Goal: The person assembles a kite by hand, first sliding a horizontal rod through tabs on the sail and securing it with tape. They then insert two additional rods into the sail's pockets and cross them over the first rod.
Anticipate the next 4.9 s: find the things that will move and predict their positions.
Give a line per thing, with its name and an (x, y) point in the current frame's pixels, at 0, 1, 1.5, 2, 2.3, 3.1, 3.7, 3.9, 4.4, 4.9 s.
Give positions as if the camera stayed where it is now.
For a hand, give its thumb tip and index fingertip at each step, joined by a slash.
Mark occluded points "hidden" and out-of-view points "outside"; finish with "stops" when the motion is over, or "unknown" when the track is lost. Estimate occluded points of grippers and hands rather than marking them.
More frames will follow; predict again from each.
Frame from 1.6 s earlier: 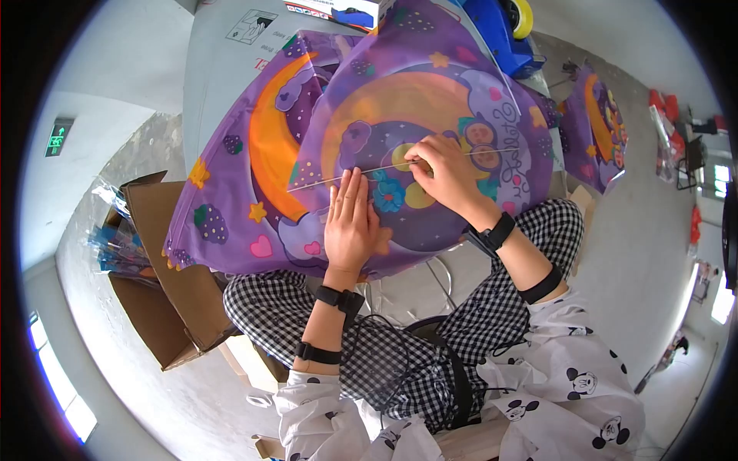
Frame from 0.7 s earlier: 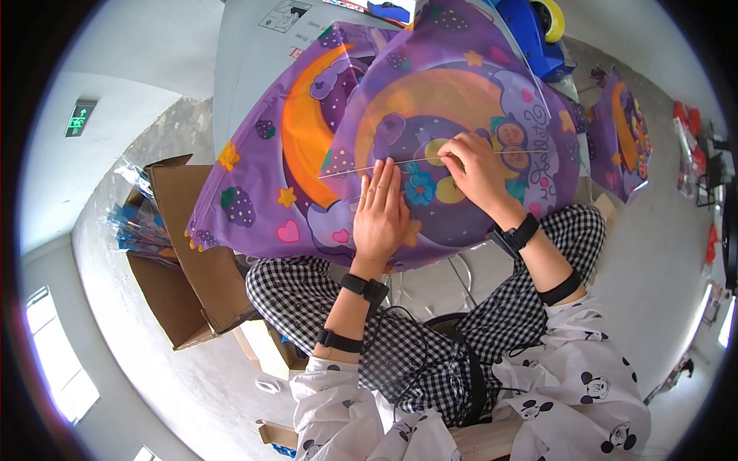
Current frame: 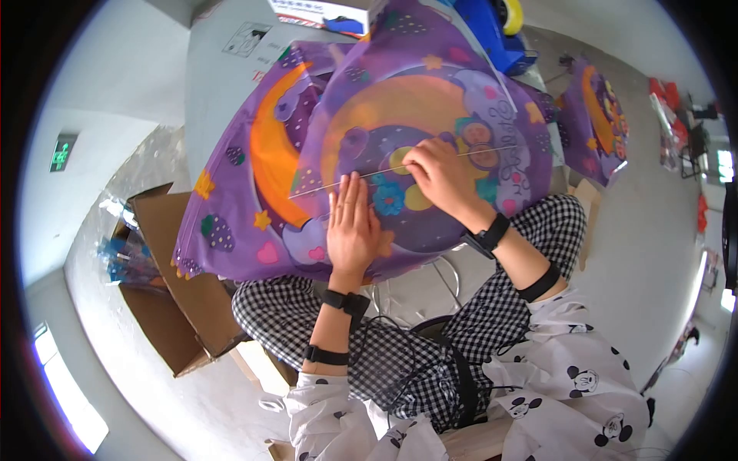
purple printed kite sail: (424, 148) (423, 146) (424, 145) (426, 145) (425, 143) (423, 141) (424, 143) (426, 145) (424, 132) (424, 132)
right hand: (413, 165)/(414, 163) (414, 165)/(416, 167) (413, 165)/(417, 162) (414, 166)/(416, 162) (414, 164)/(417, 162) (426, 167)/(427, 156) (475, 204)/(476, 194) (476, 206)/(476, 196) (537, 42)/(536, 52) (520, 38)/(517, 44)

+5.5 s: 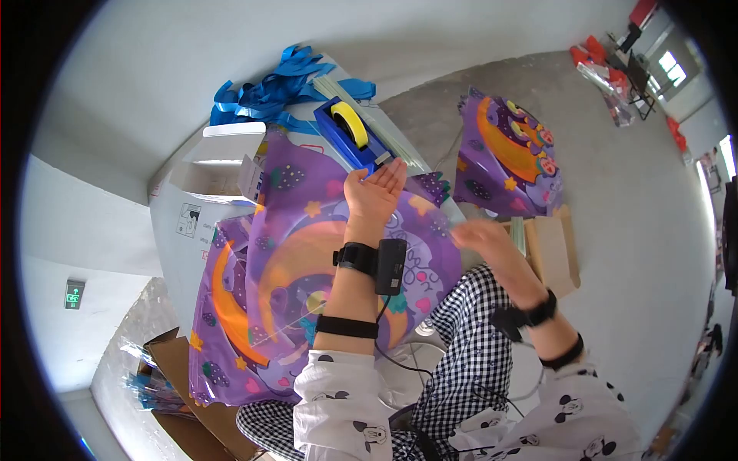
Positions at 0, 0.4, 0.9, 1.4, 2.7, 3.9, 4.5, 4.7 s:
long strip of clear tape: (422, 201) (462, 258) (465, 259) (465, 261) (310, 322) (329, 310) (325, 308) (323, 308)
left hand: (366, 168)/(390, 163) (370, 165)/(392, 162) (374, 157)/(387, 161) (387, 156)/(390, 160) (224, 369)/(224, 368) (240, 354)/(244, 356) stops
right hand: (457, 235)/(455, 240) (528, 347)/(527, 352) (527, 344)/(528, 351) (530, 350)/(535, 355) (414, 263)/(418, 262) (417, 242)/(422, 232) stops

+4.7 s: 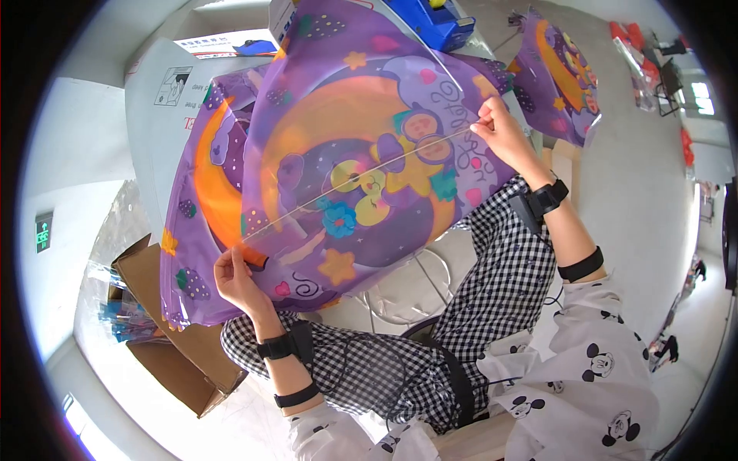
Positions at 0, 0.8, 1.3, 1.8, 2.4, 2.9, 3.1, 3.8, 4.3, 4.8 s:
right hand: (474, 124)/(484, 116) (472, 125)/(484, 116) (473, 124)/(484, 115) (473, 124)/(485, 116) (474, 124)/(484, 115) (473, 124)/(482, 114) (472, 123)/(482, 114) (475, 122)/(492, 103) (478, 122)/(493, 118) (371, 162)/(352, 158)

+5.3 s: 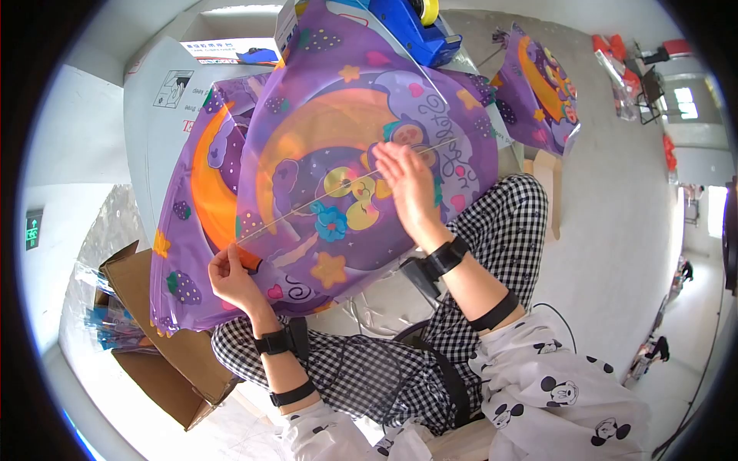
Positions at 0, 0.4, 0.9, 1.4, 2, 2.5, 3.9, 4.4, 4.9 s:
purple printed kite sail: (357, 167) (357, 167) (357, 167) (357, 167) (348, 163) (339, 166) (324, 178) stops
thin white kite rod: (347, 184) (347, 184) (347, 184) (347, 184) (344, 185) (331, 192) (325, 207) stops
long strip of clear tape: (347, 184) (347, 185) (343, 187) (337, 190) (313, 204) (278, 230) (263, 261) (261, 261) (271, 253)
left hand: (229, 244)/(231, 250) (230, 244)/(231, 249) (229, 245)/(230, 251) (228, 245)/(230, 253) (227, 247)/(226, 252) (231, 265)/(211, 265) (234, 278)/(211, 273) (233, 277)/(216, 271) (237, 268)/(241, 261)
right hand: (405, 146)/(388, 144) (486, 120)/(470, 117) (264, 209)/(248, 211) (374, 161)/(358, 156) (236, 248)/(227, 228) (228, 261)/(206, 237) (234, 262)/(216, 245) (234, 259)/(217, 245) (233, 272)/(218, 248)

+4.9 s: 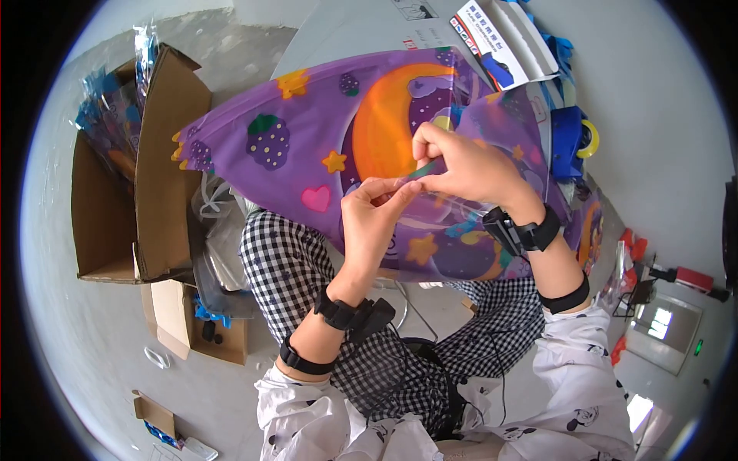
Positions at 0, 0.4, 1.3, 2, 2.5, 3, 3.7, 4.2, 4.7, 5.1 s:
purple printed kite sail: (490, 190) (499, 202) (500, 210) (499, 213) (498, 209) (485, 205) (478, 200) (470, 194) (475, 199) (484, 213)
thin white kite rod: (479, 207) (484, 217) (480, 220) (482, 222) (486, 221) (473, 230) (455, 214) (450, 223) hidden hidden
long strip of clear tape: (479, 207) (492, 217) (478, 220) (482, 222) (489, 221) hidden hidden hidden hidden hidden
short piece of clear tape: hidden hidden (582, 178) (580, 178) (539, 188) (381, 201) (321, 185) (360, 199) (414, 256) (433, 291)
left hand: (410, 186)/(405, 183) (402, 182)/(396, 186) (390, 185)/(386, 186) (392, 186)/(389, 185) (389, 178)/(374, 164) (376, 197)/(381, 206) (309, 187)/(310, 194) (346, 208)/(350, 195) (378, 280)/(402, 249) (394, 312)/(418, 285)
right hand: (418, 187)/(427, 157) (536, 153)/(548, 136) (590, 177)/(588, 176) (580, 183)/(579, 181) (552, 194)/(549, 180) (423, 218)/(397, 192) (385, 163)/(380, 111) (398, 206)/(402, 197) (446, 297)/(447, 285) (451, 317)/(456, 308)

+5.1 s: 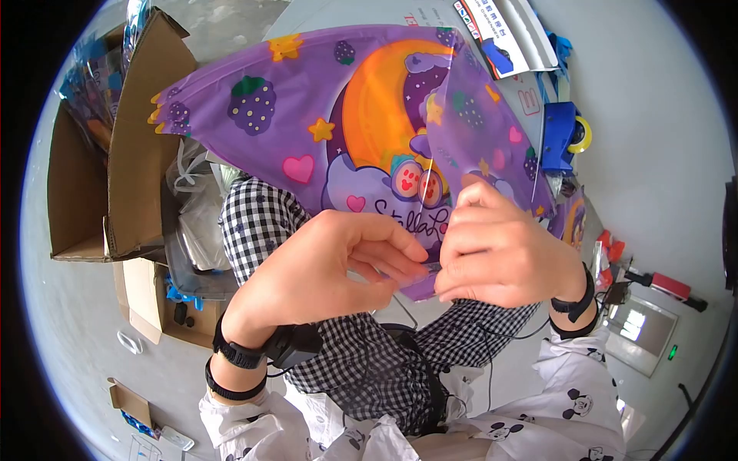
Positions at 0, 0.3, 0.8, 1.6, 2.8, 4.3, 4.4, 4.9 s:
purple printed kite sail: (490, 184) (478, 226) (470, 235) (470, 228) (520, 241) (548, 259) (535, 246) (505, 239)
thin white kite rod: hidden hidden hidden hidden hidden (532, 251) (519, 246) (489, 232)
long strip of clear tape: hidden hidden hidden hidden hidden (492, 235) (486, 234) (458, 219)
short piece of clear tape: (431, 266) (437, 294) (444, 325) (441, 331) (408, 304) hidden hidden hidden
left hand: (388, 289)/(414, 259) (388, 327)/(418, 293) (396, 349)/(425, 326) (391, 358)/(419, 333) (381, 308)/(392, 296) (374, 204)/(374, 210) (374, 194)/(369, 201) (347, 181)/(340, 177)
right hand: (450, 296)/(457, 286) (473, 338)/(469, 345) (473, 345)/(479, 347) (466, 336)/(471, 333) (431, 298)/(440, 294) (490, 230)/(517, 197) (492, 250)/(515, 223) (476, 270)/(498, 247)

